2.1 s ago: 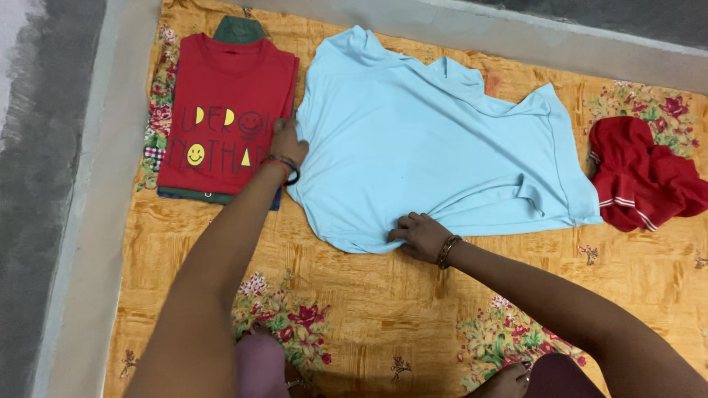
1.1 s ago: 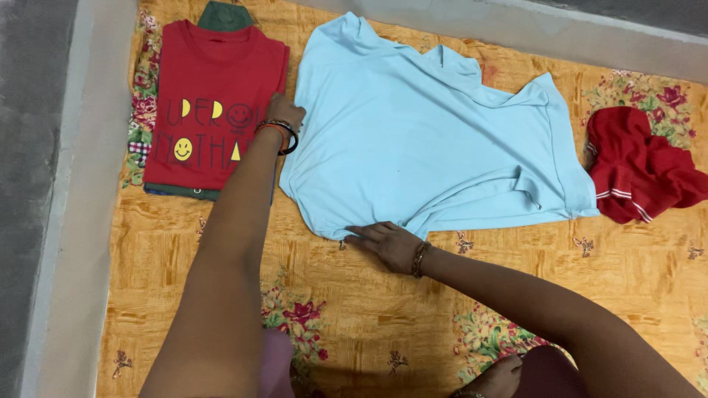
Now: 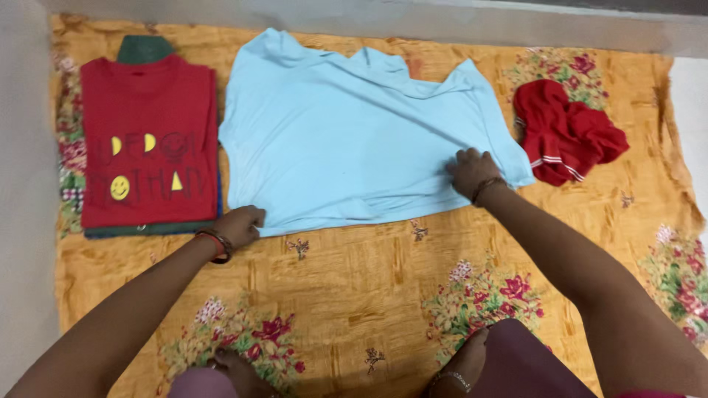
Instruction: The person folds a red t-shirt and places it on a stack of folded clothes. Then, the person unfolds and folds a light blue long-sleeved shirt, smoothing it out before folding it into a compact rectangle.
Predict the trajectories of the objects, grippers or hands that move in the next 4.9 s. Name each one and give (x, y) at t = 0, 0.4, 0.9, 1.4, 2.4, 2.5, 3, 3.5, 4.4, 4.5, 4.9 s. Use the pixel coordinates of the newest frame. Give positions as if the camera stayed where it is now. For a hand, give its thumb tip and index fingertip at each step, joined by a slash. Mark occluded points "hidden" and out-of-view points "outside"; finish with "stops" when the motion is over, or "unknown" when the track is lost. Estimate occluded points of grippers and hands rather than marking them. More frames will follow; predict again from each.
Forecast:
light blue long-sleeved shirt: (363, 138) (355, 129) (361, 137) (363, 145) (367, 139) (368, 138) (365, 135) (367, 136) (364, 128) stops
left hand: (253, 230)/(256, 227) (253, 219)/(251, 218) (252, 225)/(255, 213) (254, 230)/(256, 224) (247, 222)/(247, 214) (242, 216)/(245, 211) (256, 217)/(247, 198) (266, 190)/(265, 185) (298, 182)/(295, 158) (314, 173)/(306, 151) (310, 157)/(305, 146)
right hand: (452, 179)/(449, 169) (493, 150)/(493, 124) (517, 189)/(526, 162) (512, 177)/(512, 173) (398, 130)/(393, 137) (390, 118)/(387, 121) (373, 173)/(370, 167) (350, 190)/(333, 173) (496, 175)/(495, 169) (506, 175)/(505, 169) (519, 168)/(515, 161)

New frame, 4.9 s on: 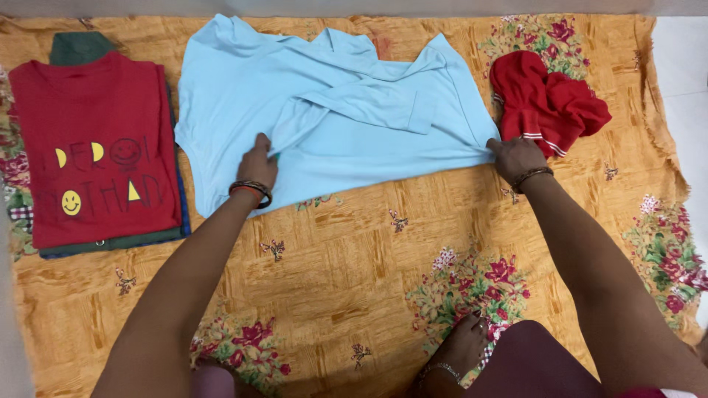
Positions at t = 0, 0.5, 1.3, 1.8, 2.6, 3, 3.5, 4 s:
light blue long-sleeved shirt: (332, 116) (334, 119) (335, 118) (334, 119) (335, 120) (341, 121) (354, 145) (349, 146)
left hand: (276, 156)/(270, 145) (277, 175)/(262, 168) (279, 181)/(264, 171) (276, 183)/(263, 173) (252, 195)/(237, 192) (222, 200)/(212, 196) (230, 218)/(238, 202) (233, 240)/(224, 226)
right hand: (498, 159)/(494, 151) (498, 136)/(488, 119) (501, 133)/(496, 118) (501, 146)/(493, 128) (495, 137)/(505, 130) (498, 132)/(510, 126) (529, 173)/(535, 173) (406, 156)/(404, 142)

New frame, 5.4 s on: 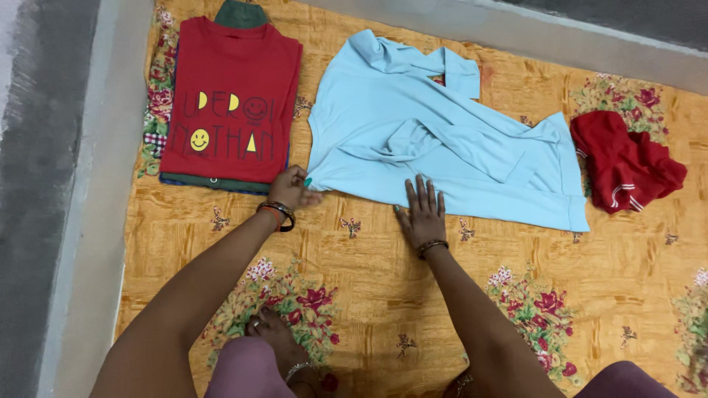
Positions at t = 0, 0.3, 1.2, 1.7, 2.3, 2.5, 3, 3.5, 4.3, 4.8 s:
light blue long-sleeved shirt: (434, 149) (438, 148) (442, 142) (441, 141) (439, 140) (440, 139) (441, 138) (447, 140) (443, 137) (439, 139)
left hand: (302, 176)/(305, 178) (306, 187)/(304, 180) (372, 203)/(380, 177) (352, 190)/(338, 165) (394, 195)/(379, 168) (393, 195)/(378, 168) (397, 195)/(376, 168) (398, 192)/(389, 164) (418, 171)/(409, 146) (416, 169)/(398, 145)
right hand: (396, 208)/(409, 180) (399, 206)/(411, 178) (400, 204)/(413, 177) (401, 204)/(414, 178) (438, 184)/(441, 170) (433, 174)/(440, 170) (407, 205)/(420, 178) (474, 199)/(487, 179) (519, 153)/(526, 153) (577, 199)/(581, 192)

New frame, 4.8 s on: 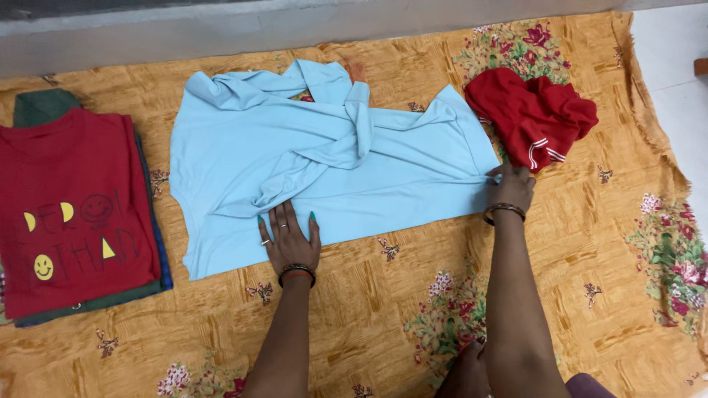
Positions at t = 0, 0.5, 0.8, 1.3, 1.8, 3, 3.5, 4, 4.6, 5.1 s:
left hand: (311, 218)/(283, 198) (312, 217)/(284, 198) (312, 218)/(284, 199) (313, 216)/(283, 197) (312, 218)/(283, 200) (315, 218)/(285, 200) (307, 220)/(280, 202) (308, 220)/(281, 201) (333, 242)/(324, 213) (246, 269)/(225, 242)
right hand: (493, 182)/(494, 174) (477, 134)/(481, 118) (446, 124)/(469, 107) (383, 166)/(402, 133) (486, 154)/(483, 139) (510, 159)/(518, 161) (337, 223)/(341, 188) (417, 185)/(445, 164) (337, 223)/(353, 193) (336, 225)/(353, 195)

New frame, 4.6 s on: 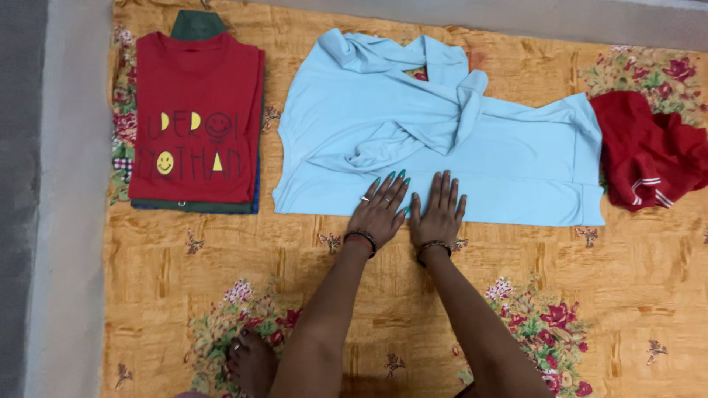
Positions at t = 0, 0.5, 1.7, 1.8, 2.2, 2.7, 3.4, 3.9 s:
left hand: (406, 211)/(405, 182) (318, 210)/(309, 180) (338, 209)/(338, 187) (345, 211)/(340, 183) (329, 203)/(308, 174) stops
right hand: (416, 195)/(440, 172) (415, 197)/(439, 174) (415, 195)/(440, 173) (417, 195)/(440, 173) (410, 197)/(436, 172) (489, 200)/(515, 176) (487, 164)/(493, 125) (559, 153)/(559, 169)

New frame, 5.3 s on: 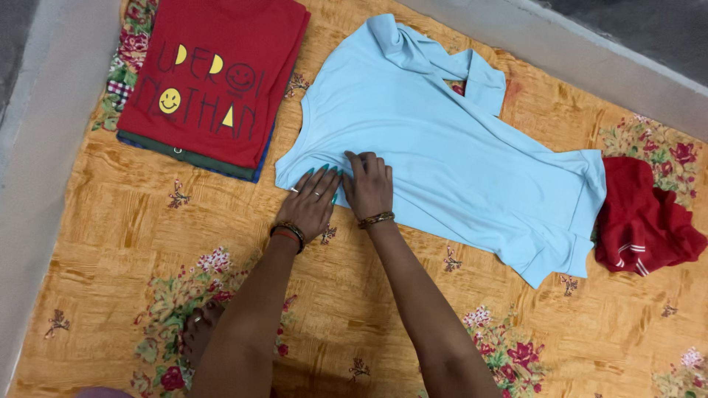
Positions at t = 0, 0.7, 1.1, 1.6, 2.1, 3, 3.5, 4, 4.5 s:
light blue long-sleeved shirt: (437, 166) (439, 165) (439, 166) (436, 165) (439, 168) (455, 165) (463, 164) stops
left hand: (330, 203)/(335, 175) (342, 208)/(333, 181) (342, 207)/(333, 180) (340, 205)/(330, 174) (340, 202)/(325, 163) (339, 193)/(330, 163) (341, 183)/(333, 157) (426, 156)/(420, 148) (399, 145)/(411, 137)
right hand: (345, 175)/(348, 154) (429, 165)/(437, 158) (429, 155)/(431, 169) (427, 155)/(427, 145) (397, 167)/(389, 158) (471, 207)/(465, 187) (575, 250)/(576, 236) (557, 257)/(564, 248) (574, 249)/(588, 232)

